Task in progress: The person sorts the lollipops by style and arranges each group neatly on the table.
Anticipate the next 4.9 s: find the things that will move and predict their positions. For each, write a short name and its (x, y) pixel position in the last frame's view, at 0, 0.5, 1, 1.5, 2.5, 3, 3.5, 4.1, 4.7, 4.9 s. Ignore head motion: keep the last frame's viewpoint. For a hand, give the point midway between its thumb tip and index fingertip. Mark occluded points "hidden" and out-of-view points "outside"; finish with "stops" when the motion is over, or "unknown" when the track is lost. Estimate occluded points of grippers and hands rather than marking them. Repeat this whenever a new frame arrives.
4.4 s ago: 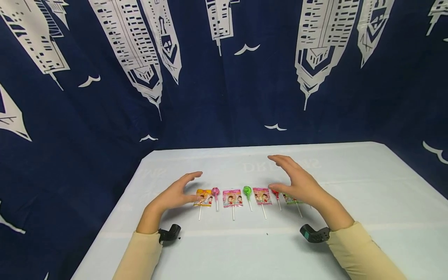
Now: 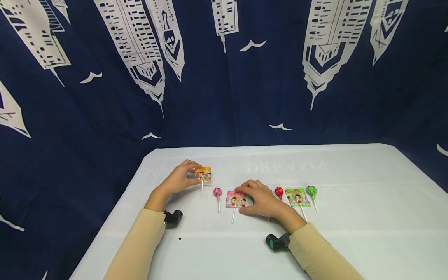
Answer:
flat lollipop in pink wrapper: (236, 200) (236, 200) (235, 200) (235, 200) (238, 200) (238, 201) (238, 198) (234, 182) (231, 172) (229, 173)
right hand: (242, 200) (241, 201) (242, 200) (242, 201) (243, 200) (245, 200) (244, 198) (240, 182) (236, 171) (235, 172)

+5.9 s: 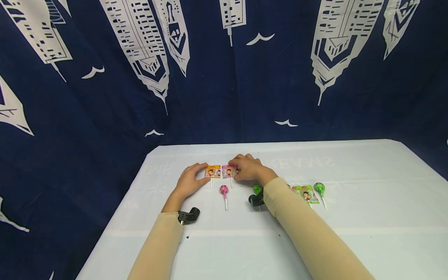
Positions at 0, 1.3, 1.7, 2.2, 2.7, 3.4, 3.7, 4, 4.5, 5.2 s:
flat lollipop in reddish-pink wrapper: (271, 195) (271, 195) (271, 195) (271, 195) (271, 195) (273, 195) (273, 195) (273, 194) (272, 181) (255, 164)
right hand: (237, 171) (246, 162) (254, 165) (267, 177) (274, 188) (275, 193) (275, 193) (275, 194) (274, 182) (258, 163)

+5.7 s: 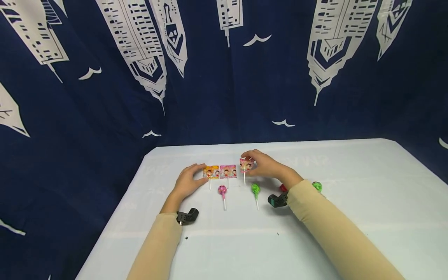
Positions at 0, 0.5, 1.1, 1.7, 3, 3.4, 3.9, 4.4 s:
right hand: (249, 166) (247, 169) (246, 171) (246, 170) (260, 160) (275, 164) (294, 175) (304, 183)

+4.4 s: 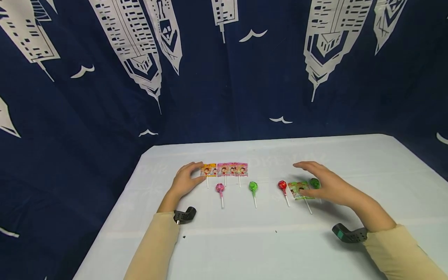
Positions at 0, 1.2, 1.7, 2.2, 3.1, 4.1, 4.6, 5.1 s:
flat lollipop in green wrapper: (300, 191) (300, 191) (301, 192) (301, 191) (300, 185) (293, 175) (278, 166) (265, 160)
right hand: (301, 180) (299, 190) (300, 192) (300, 192) (299, 185) (293, 176) (279, 167) (266, 160)

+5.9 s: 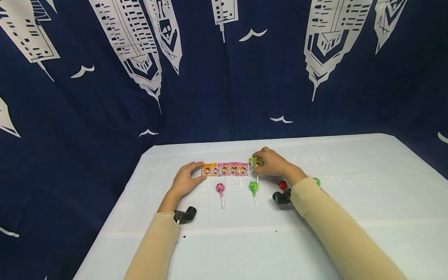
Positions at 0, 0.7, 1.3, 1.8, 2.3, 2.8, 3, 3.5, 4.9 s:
left hand: (209, 170) (209, 170) (209, 170) (209, 170) (208, 169) (201, 163) (202, 164) (220, 180) (225, 187)
right hand: (257, 165) (255, 169) (256, 169) (257, 167) (261, 163) (261, 166) (258, 168) (258, 174) (256, 186)

